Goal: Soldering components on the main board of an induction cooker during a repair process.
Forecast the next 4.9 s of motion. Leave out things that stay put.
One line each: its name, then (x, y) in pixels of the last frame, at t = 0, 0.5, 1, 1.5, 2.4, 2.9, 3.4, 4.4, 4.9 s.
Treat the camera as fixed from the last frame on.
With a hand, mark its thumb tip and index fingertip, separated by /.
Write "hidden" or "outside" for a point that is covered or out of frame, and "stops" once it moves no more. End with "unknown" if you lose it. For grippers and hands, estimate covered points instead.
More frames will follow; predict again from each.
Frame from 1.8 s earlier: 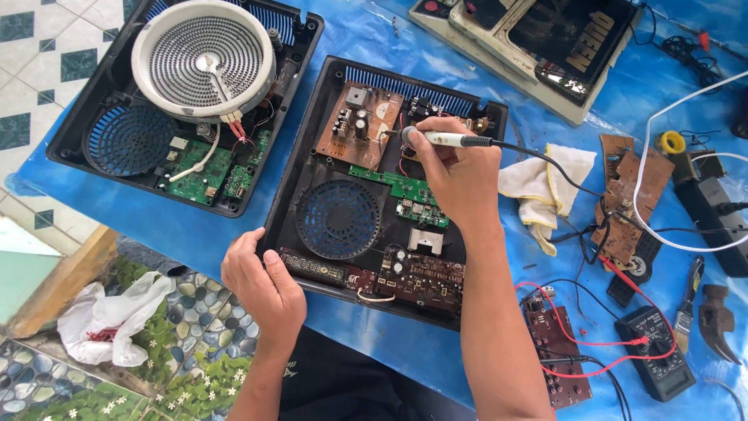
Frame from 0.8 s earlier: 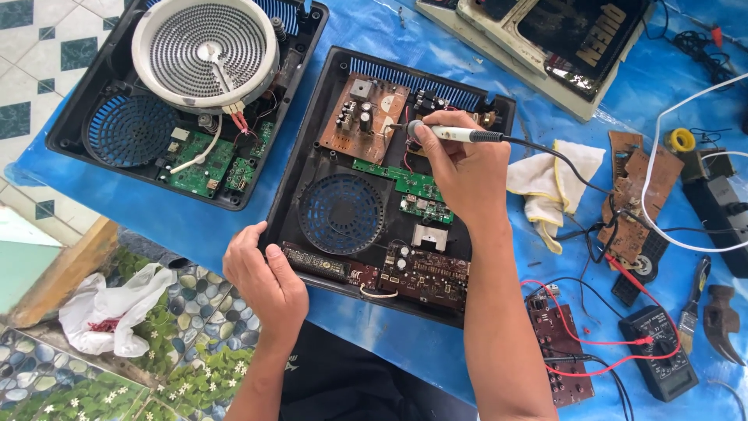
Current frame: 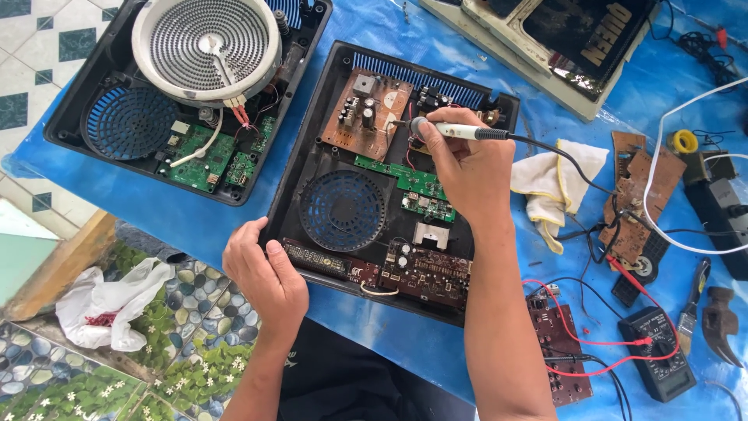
white-handled soldering iron: (453, 130) (466, 128) (516, 162) (479, 186) (469, 188) stops
right hand: (426, 125)/(427, 119) (436, 123)/(437, 119) (481, 165)/(477, 163) (451, 206)/(466, 213) (445, 208)/(468, 220) (447, 207)/(455, 212) (446, 209)/(455, 219) stops

